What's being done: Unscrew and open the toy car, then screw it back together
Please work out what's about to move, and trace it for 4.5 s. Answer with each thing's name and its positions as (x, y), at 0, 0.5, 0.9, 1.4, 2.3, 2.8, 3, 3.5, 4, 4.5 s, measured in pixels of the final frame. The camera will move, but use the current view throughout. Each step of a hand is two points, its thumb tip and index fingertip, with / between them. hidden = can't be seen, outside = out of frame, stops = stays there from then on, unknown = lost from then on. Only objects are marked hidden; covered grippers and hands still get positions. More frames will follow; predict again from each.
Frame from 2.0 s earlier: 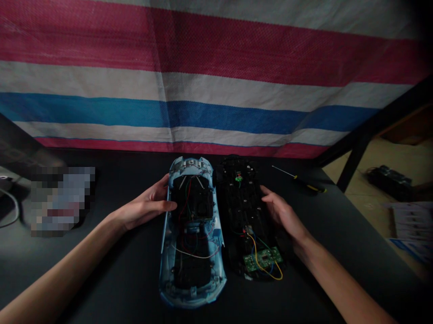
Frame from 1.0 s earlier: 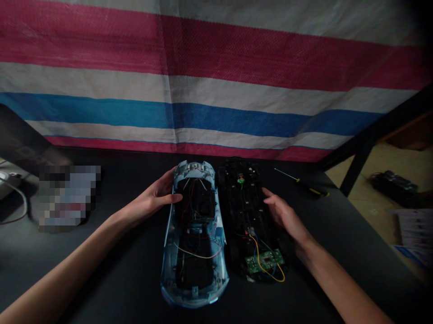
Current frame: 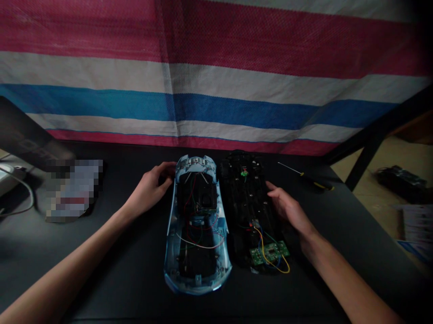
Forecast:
black toy car chassis with wheels: (253, 212) (253, 212) (253, 212) (253, 212) (255, 211) (286, 208) (286, 207) (282, 207) (217, 267) (182, 250)
left hand: (173, 179)/(180, 166) (173, 179)/(180, 166) (174, 180)/(180, 166) (173, 179)/(180, 166) (174, 179)/(180, 166) (170, 175)/(176, 163) (169, 172)/(173, 162) (171, 185)/(178, 166) (170, 191)/(179, 167) (172, 195)/(180, 170)
right hand: (265, 192)/(255, 181) (266, 192)/(256, 181) (266, 192)/(255, 181) (266, 193)/(256, 182) (265, 192)/(254, 183) (289, 197)/(261, 190) (296, 198)/(266, 185) (304, 184)/(264, 172) (216, 194)/(213, 171) (166, 207)/(199, 180)

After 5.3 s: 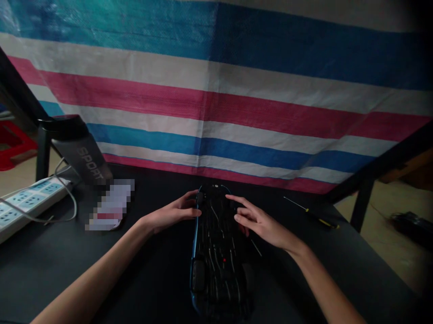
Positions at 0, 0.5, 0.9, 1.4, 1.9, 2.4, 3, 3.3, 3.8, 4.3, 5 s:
black-handled screwdriver: (249, 237) (249, 237) (251, 232) (259, 222) (253, 225) (252, 225) (293, 204) (253, 220) (248, 224) (254, 221) (258, 219)
left hand: (200, 214)/(205, 192) (195, 208)/(200, 187) (191, 206)/(196, 187) (192, 206)/(197, 188) (190, 206)/(196, 187) (180, 201)/(186, 182) (191, 205)/(195, 186) (198, 210)/(204, 190) stops
right hand: (235, 217)/(225, 197) (248, 210)/(245, 211) (240, 222)/(239, 216) (256, 206)/(247, 201) (242, 229)/(241, 227) (244, 225)/(243, 227) (280, 193)/(275, 196) (242, 219)/(240, 223) (237, 225)/(236, 229) (252, 209)/(242, 212) (262, 215)/(260, 212)

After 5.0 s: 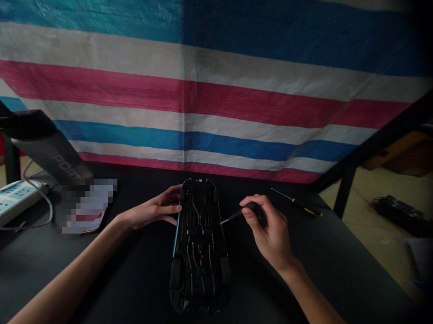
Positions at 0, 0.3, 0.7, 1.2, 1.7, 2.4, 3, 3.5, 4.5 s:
black-handled screwdriver: (241, 213) (240, 213) (227, 205) (231, 209) (231, 211) (231, 208) (232, 212) (229, 211) (223, 209)
right hand: (242, 210)/(241, 207) (240, 212)/(238, 209) (227, 201)/(221, 199) (227, 204)/(221, 206) (223, 208)/(217, 206) (223, 208)/(218, 208) (224, 209)/(215, 203) (221, 210)/(209, 204) (216, 208)/(209, 204)

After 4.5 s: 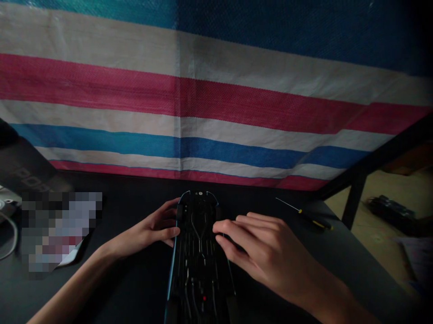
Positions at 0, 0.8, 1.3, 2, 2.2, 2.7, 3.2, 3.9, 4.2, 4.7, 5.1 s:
black-handled screwdriver: (231, 242) (226, 245) (228, 230) (281, 229) (280, 228) (279, 228) (278, 230) (192, 256) (184, 251) (186, 235) (193, 224)
right hand: (222, 240)/(214, 235) (217, 248)/(217, 247) (221, 233)/(221, 239) (269, 233)/(267, 232) (266, 232)/(266, 233) (267, 232)/(265, 232) (268, 234)/(267, 235) (191, 268)/(187, 263) (185, 260)/(176, 255) (178, 243)/(177, 247) (182, 221)/(189, 235)

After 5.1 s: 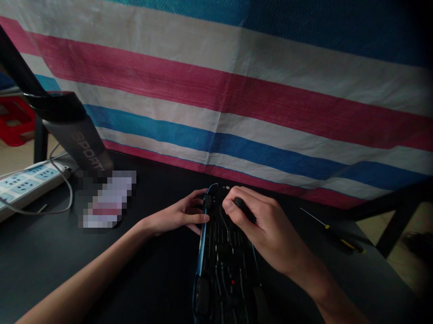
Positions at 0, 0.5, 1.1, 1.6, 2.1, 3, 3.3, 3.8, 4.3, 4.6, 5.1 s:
black-handled screwdriver: (233, 209) (227, 218) (224, 224) (223, 224) (222, 227) (219, 234) (218, 229) (219, 228) (219, 225) (221, 227) (263, 207)
right hand: (224, 204)/(227, 219) (214, 219)/(215, 225) (216, 226)/(203, 214) (214, 223)/(210, 220) (214, 231)/(205, 223) (209, 234)/(203, 228) (209, 230)/(202, 225) (210, 229)/(203, 219) (209, 226)/(199, 211) (211, 223)/(202, 209) (262, 195)/(255, 189)

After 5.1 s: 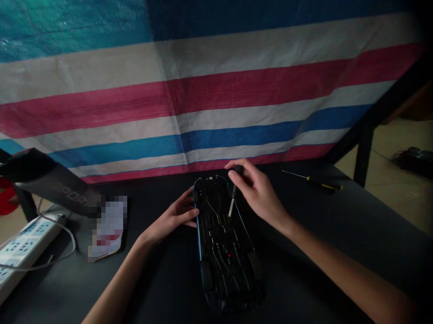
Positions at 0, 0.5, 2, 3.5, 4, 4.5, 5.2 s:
black-handled screwdriver: (235, 189) (255, 225) stops
left hand: (199, 213)/(197, 187) (192, 202)/(193, 183) (194, 205)/(198, 196) (194, 205)/(199, 196) (193, 205)/(198, 196) (193, 204)/(198, 196) (195, 201)/(195, 185)
right hand: (230, 179)/(226, 176) (247, 195)/(242, 192) unknown

